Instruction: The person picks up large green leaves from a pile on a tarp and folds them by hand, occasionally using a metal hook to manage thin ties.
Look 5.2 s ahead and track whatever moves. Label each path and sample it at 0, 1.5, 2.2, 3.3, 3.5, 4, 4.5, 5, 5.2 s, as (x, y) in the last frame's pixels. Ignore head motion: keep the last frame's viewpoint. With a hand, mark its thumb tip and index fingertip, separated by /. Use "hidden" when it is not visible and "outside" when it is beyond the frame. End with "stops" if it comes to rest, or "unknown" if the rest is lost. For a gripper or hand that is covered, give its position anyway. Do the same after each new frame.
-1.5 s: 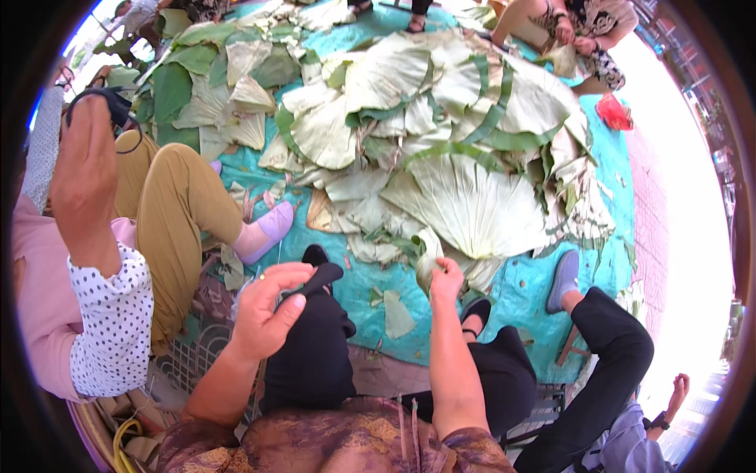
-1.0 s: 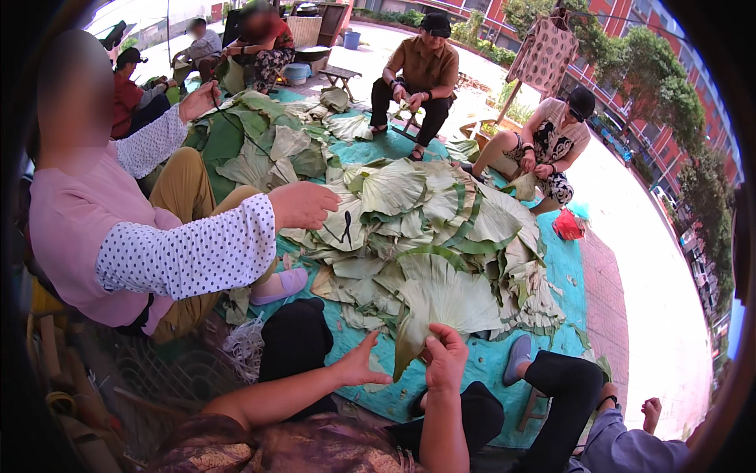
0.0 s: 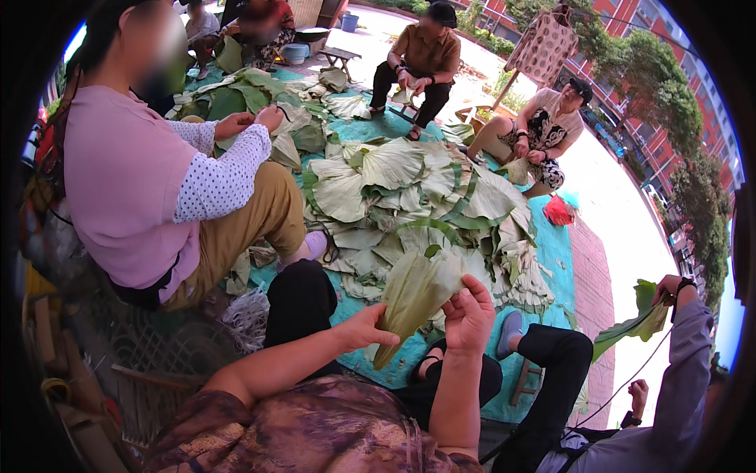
pale green folded leaf piece: (413, 296) (259, 299) (209, 355) hidden hidden hidden hidden hidden hidden
left hand: (399, 340)/(404, 312) (241, 333)/(243, 318) (224, 369)/(220, 364) (277, 332)/(279, 327) (299, 320)/(306, 314) (302, 321)/(306, 324) (296, 322)/(303, 324) (285, 336)/(290, 332) (281, 336)/(284, 330)
right hand: (465, 290)/(467, 276) (432, 290)/(428, 279) (418, 304)/(414, 297) (417, 304)/(414, 298) (419, 307)/(416, 301) (407, 302)/(404, 298) (418, 290)/(417, 283) (443, 285)/(445, 275) (441, 282)/(442, 271)

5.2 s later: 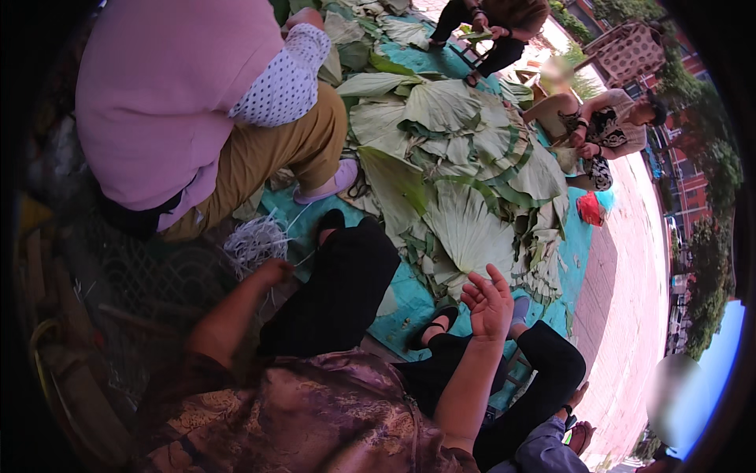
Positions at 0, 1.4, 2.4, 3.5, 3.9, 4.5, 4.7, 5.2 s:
bundle of white ties: (256, 242) (281, 290) (300, 220) (299, 235) stops
white cord with metal needle: hidden hidden (309, 249) (350, 213) (386, 205) (398, 285) (391, 282) (386, 281)
left hand: (289, 278)/(294, 272) (273, 273)/(269, 271) (286, 238)/(292, 230) (285, 237)/(282, 235) (300, 234)/(310, 228) (271, 289)/(266, 289) (270, 279)/(266, 286) (316, 279)/(313, 277)
right hand: (488, 281)/(490, 267) (456, 275)/(455, 271) (315, 266)/(313, 256) (381, 218)/(368, 221) (436, 225)/(412, 221) (599, 253)/(600, 263) (593, 246)/(588, 247) (522, 232)/(504, 223)

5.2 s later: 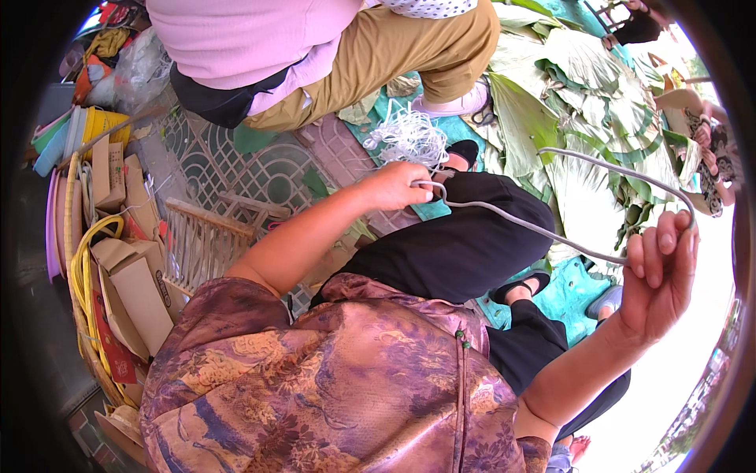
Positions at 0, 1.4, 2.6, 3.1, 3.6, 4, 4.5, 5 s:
white cord with metal needle: (526, 223) (601, 216) hidden (588, 206) (584, 192) (588, 189) (592, 206) (577, 202)
small green folded lotus leaf: (523, 122) (523, 122) (523, 122) (523, 122) (527, 133) (527, 128) (589, 146) (607, 218)
left hand: (431, 196)/(426, 193) (464, 80)/(453, 98) (579, 230)/(568, 228) (544, 125)/(540, 110) (538, 118)/(525, 115) (532, 101)/(528, 100) (577, 146)/(588, 149) (596, 195)/(597, 174)
right hand: (691, 234)/(681, 213) (654, 314)/(653, 309) (588, 225)/(573, 221) (582, 227)/(579, 222) (583, 230)/(582, 223) (589, 220)/(589, 214) (624, 211)/(612, 206) (613, 226)/(613, 212)

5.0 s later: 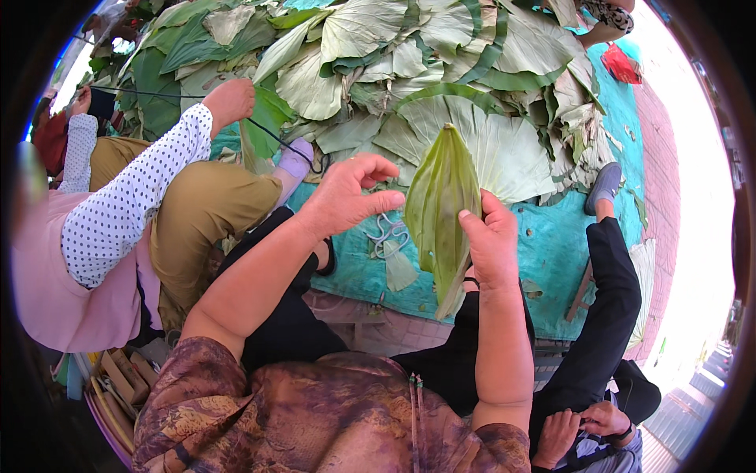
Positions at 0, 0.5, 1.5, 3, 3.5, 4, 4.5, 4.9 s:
white cord with metal needle: (387, 233) (399, 227) (426, 213) hidden hidden hidden (382, 265) (401, 244)
small green folded lotus leaf: (444, 213) (395, 222) (408, 256) (412, 273) (425, 243) (404, 268) (410, 234) (375, 269)
left hand: (398, 210)/(394, 173) (375, 173)/(384, 165) (411, 224)/(417, 204) (423, 242)/(417, 229) (426, 241)/(431, 221) (422, 226)/(419, 228) (412, 216)/(404, 217) (426, 224)/(417, 221)
right hand: (463, 212)/(457, 191) (482, 198)/(478, 188) (434, 221)/(435, 220) (436, 235)/(440, 237) (438, 230)/(443, 205) (433, 228)/(432, 206) (429, 240)/(428, 220) (428, 240)/(425, 228)

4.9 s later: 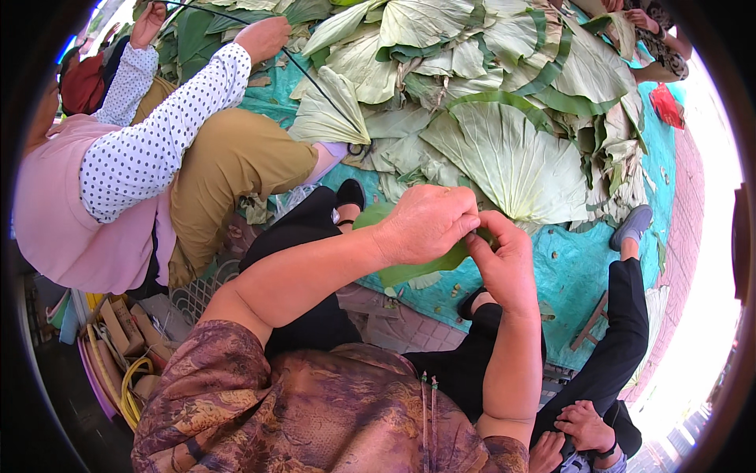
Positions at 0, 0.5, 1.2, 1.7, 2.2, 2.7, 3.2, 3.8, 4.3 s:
white cord with metal needle: (445, 238) (474, 215) (488, 225) (494, 216) (475, 209) (465, 209) (464, 200) (405, 160) (474, 224)
small green folded lotus leaf: (413, 258) (450, 244) (470, 244) (467, 234) (438, 231) (443, 232) (434, 229) (443, 216) (444, 256)
left hand: (474, 221)/(465, 217) (459, 184)/(450, 187) (488, 206)/(480, 204) (492, 212)/(488, 207) (478, 203)/(472, 201) (459, 178)/(453, 184) (442, 146)/(450, 160) (305, 83)/(317, 88) (475, 215)/(468, 212)
right hand: (471, 239)/(470, 226) (488, 245)/(485, 233) (482, 234)/(490, 206) (488, 221)/(489, 225) (474, 215)/(474, 216) (469, 235)/(467, 209) (483, 247)/(475, 227) (482, 242)/(487, 218) (467, 228)/(478, 187)

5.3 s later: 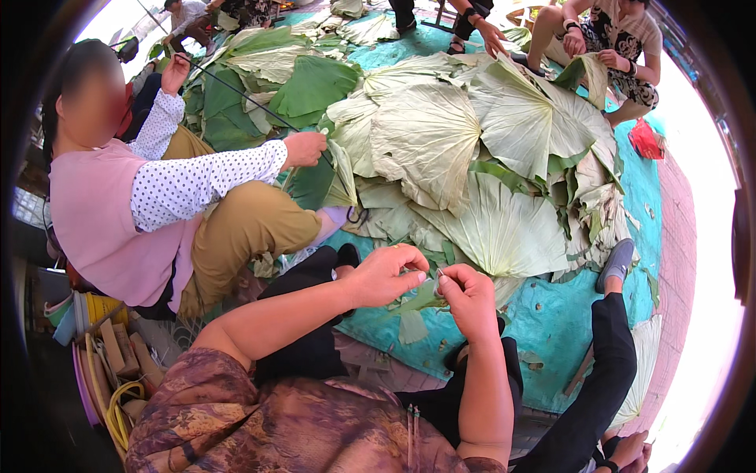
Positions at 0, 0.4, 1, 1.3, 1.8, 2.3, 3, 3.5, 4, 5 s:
white cord with metal needle: (437, 284) (417, 297) (409, 287) (445, 276) (444, 283) (453, 288) (476, 277) (412, 259) stops
small green folded lotus leaf: (419, 298) (443, 319) (421, 304) (427, 302) (412, 285) (422, 277) (446, 249) hidden hidden hidden
large pale veined lotus leaf: (425, 142) (425, 142) (425, 142) (425, 142) (425, 142) (425, 142) (425, 142) (418, 127) (426, 137) (426, 134)
large dark green lotus leaf: (314, 88) (314, 88) (314, 88) (314, 88) (314, 88) (314, 88) (314, 88) (314, 88) (314, 88) (348, 46)
left hand: (422, 278)/(423, 268) (420, 286)/(421, 279) (405, 283)/(408, 265) (436, 285)/(443, 275) (424, 230)/(427, 223) (398, 169)/(398, 168) (321, 127)/(318, 134) (305, 114)/(301, 131) (290, 116)/(288, 137) (345, 41)/(341, 43)
right hand: (443, 279)/(442, 280) (451, 278)/(449, 276) (433, 285)/(435, 281) (440, 282)/(439, 284) (451, 279)/(449, 279) (463, 278)/(461, 276) (491, 250)/(486, 253) (440, 164)/(455, 157) (444, 177)/(458, 167) (439, 170)/(454, 164)

